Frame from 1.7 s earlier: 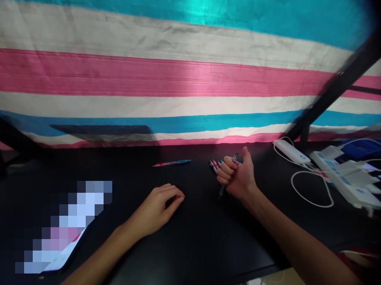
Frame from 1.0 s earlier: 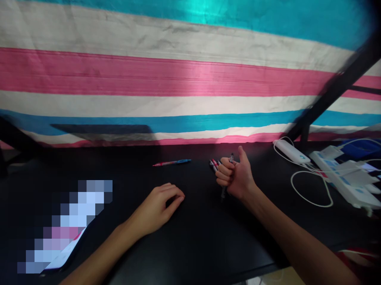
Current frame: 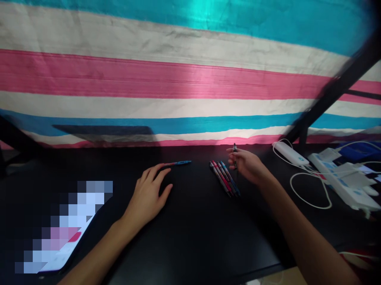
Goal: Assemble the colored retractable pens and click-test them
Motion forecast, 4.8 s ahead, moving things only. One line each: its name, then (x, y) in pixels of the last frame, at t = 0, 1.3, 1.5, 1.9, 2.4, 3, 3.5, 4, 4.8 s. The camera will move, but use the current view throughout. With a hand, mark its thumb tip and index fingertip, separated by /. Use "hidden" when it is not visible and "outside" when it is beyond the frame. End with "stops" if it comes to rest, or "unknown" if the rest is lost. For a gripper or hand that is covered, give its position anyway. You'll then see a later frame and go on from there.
pink pen with blue grip: (174, 164) (180, 178) (183, 175) (193, 182) (170, 190) (187, 175) (187, 176) (187, 185) (180, 200)
black retractable pen: (236, 161) (236, 176) stops
left hand: (170, 184)/(173, 171) (170, 184)/(173, 185) (173, 183)/(176, 182) (186, 196)/(187, 189) (189, 195)/(184, 190) (169, 179)/(167, 174) (169, 179)/(167, 176) (173, 186)/(170, 186) (176, 189)/(165, 201)
right hand: (232, 154)/(230, 153) (222, 163)/(221, 163) (213, 168)/(211, 168) (198, 185)/(194, 186) (189, 196)/(190, 194) (203, 173)/(205, 179) (200, 179)/(199, 177) (198, 180)/(199, 193) (188, 198)/(191, 211)

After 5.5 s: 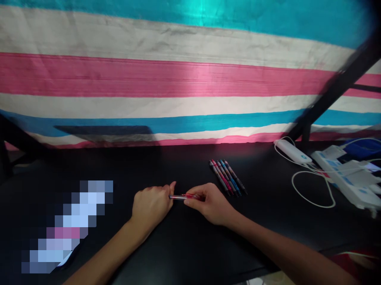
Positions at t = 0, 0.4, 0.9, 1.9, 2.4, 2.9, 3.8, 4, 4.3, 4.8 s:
pink pen with blue grip: (177, 197) (176, 193) (186, 176) (184, 176) (183, 174) (184, 177) (185, 176) (184, 172) (177, 169) (174, 167)
left hand: (174, 187)/(164, 198) (174, 188)/(168, 195) (167, 179)/(168, 175) (166, 176)/(167, 174) (166, 176)/(167, 174) (166, 176)/(166, 173) (166, 176)/(166, 173) (164, 175)/(164, 172) (160, 172)/(159, 168) (157, 171)/(157, 167)
right hand: (185, 202)/(187, 208) (189, 195)/(182, 190) (199, 178)/(196, 178) (200, 174)/(200, 177) (201, 174)/(201, 172) (201, 174)/(201, 179) (201, 175)/(200, 176) (205, 171)/(205, 172) (213, 162)/(213, 165) (216, 160)/(216, 160)

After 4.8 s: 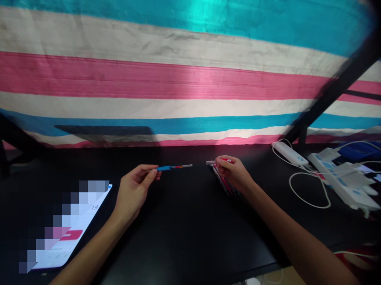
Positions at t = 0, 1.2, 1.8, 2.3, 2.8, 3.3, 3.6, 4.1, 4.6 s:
pink pen with blue grip: (176, 167) (188, 173) (189, 181) (188, 178) (189, 178) (188, 179) (188, 177) (187, 178) (186, 184)
left hand: (159, 171)/(158, 167) (168, 177)/(167, 173) (175, 186)/(174, 183) (170, 183)/(168, 180) (171, 182)/(169, 179) (172, 182)/(169, 178) (171, 181)/(169, 177) (170, 182)/(168, 178) (170, 178)/(168, 196)
right hand: (217, 161)/(216, 161) (207, 172)/(205, 168) (201, 177)/(203, 187) (204, 173)/(206, 182) (206, 171)/(204, 175) (203, 179)/(202, 182) (202, 180)/(202, 180) (203, 178)/(201, 181) (202, 185)/(198, 180)

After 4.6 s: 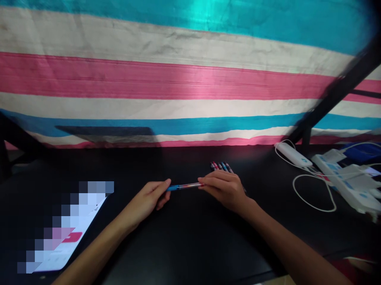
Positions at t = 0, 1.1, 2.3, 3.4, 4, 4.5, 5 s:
pink pen with blue grip: (186, 186) (190, 189) (223, 172) (237, 176) (238, 176) (237, 175) (228, 181)
left hand: (171, 180)/(169, 198) (178, 188)/(173, 202) (184, 202)/(186, 202) (181, 199)/(181, 203) (182, 200)/(180, 203) stops
right hand: (203, 187)/(199, 182) (201, 185)/(207, 197) (233, 152)/(228, 153) (250, 149)/(250, 164) (247, 150)/(250, 162) (248, 148)/(251, 160) (218, 163)/(215, 152)

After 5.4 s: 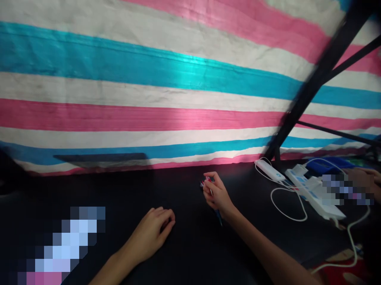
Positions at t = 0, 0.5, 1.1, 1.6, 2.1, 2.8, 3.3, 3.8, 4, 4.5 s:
pink pen with blue grip: (214, 202) (183, 202) (164, 203) (166, 221) (173, 212) hidden hidden (171, 204) (171, 204) (175, 201)
black retractable pen: hidden (223, 196) (208, 201) hidden hidden hidden hidden hidden hidden hidden
bunch of colored pens: (203, 185) (217, 192) (203, 208) (174, 203) (170, 203) (171, 192) (170, 192) (171, 194) (171, 194) (173, 189)
left hand: (173, 220)/(172, 227) (172, 221)/(171, 229) (159, 213)/(166, 209) (163, 217)/(164, 195) (173, 214)/(172, 190) (173, 199)/(171, 185) (170, 202)/(170, 185) (153, 186)/(156, 179) (153, 188)/(151, 194) (172, 204)/(174, 202)
right hand: (205, 180)/(205, 174) (189, 192)/(187, 180) (166, 211)/(173, 189) (175, 215)/(172, 189) (173, 205)/(169, 188) (173, 193)/(175, 179) unknown

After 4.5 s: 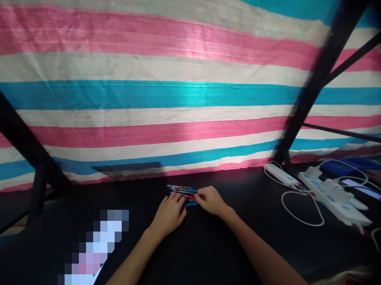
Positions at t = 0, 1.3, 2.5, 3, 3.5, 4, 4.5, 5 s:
pink pen with blue grip: (187, 204) (187, 190) (190, 195) (180, 209) (183, 204) (191, 192) (190, 192) (187, 193)
left hand: (184, 207)/(186, 206) (179, 194)/(178, 189) (182, 201)/(187, 190) (176, 195)/(171, 206) (176, 200)/(176, 202) (176, 195)/(178, 195) (174, 193)/(174, 201) (173, 192)/(173, 200)
right hand: (196, 196)/(202, 203) (199, 191)/(196, 190) (198, 193)/(198, 201) (185, 210)/(183, 218) (186, 208)/(186, 213) (203, 185)/(204, 197) (200, 190)/(198, 186) (199, 188)/(198, 191)

